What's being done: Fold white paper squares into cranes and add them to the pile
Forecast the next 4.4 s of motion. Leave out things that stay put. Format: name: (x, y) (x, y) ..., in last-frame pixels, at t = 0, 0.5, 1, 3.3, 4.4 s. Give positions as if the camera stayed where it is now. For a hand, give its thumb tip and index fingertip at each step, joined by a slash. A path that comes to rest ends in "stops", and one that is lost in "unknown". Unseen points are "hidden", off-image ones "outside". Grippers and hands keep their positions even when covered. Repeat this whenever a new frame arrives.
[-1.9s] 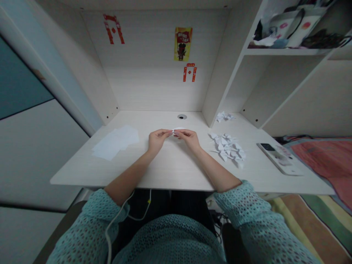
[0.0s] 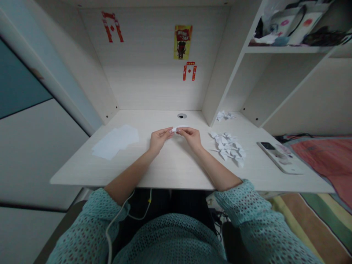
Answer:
left hand: (172, 131)/(173, 128) (173, 131)/(173, 129) (173, 131)/(171, 126) (176, 137)/(176, 140) (174, 137)/(175, 139)
right hand: (179, 131)/(178, 129) (179, 131)/(179, 129) (180, 130)/(185, 131) unknown

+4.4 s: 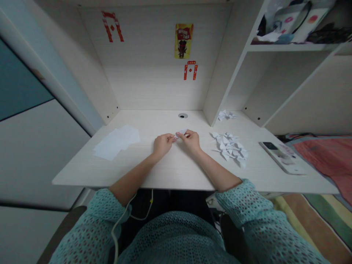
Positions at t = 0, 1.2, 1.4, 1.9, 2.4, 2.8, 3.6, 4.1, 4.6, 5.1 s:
left hand: (176, 138)/(177, 139) (175, 138)/(175, 140) (175, 137)/(175, 139) (172, 135)/(171, 138) (175, 135)/(176, 136) (173, 132)/(174, 133) stops
right hand: (177, 133)/(178, 136) (176, 134)/(179, 137) (178, 132)/(181, 138) (183, 128)/(183, 131) (176, 140)/(178, 127) (175, 137)/(176, 135) (177, 135)/(176, 133) stops

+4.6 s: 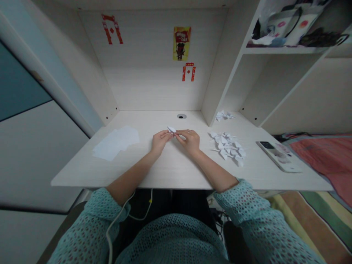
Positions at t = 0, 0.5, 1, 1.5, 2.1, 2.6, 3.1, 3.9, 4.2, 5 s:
white paper crane: (172, 131) (172, 131) (172, 132) (174, 133) (175, 132) (175, 131) (174, 133) (175, 137) (175, 139) (173, 138)
left hand: (173, 134)/(172, 132) (173, 134)/(173, 132) (173, 135)/(174, 133) (174, 135)/(171, 127) (176, 135)/(172, 133) (175, 135)/(173, 133) (172, 133)/(170, 127) (178, 139)/(175, 139) (178, 139)/(176, 141) (174, 136)/(172, 140)

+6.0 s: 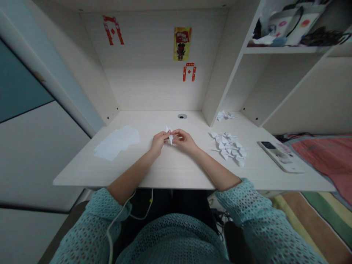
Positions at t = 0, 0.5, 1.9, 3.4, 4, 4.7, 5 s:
right hand: (172, 141)/(172, 135) (174, 139)/(174, 135) (174, 137)/(175, 137) stops

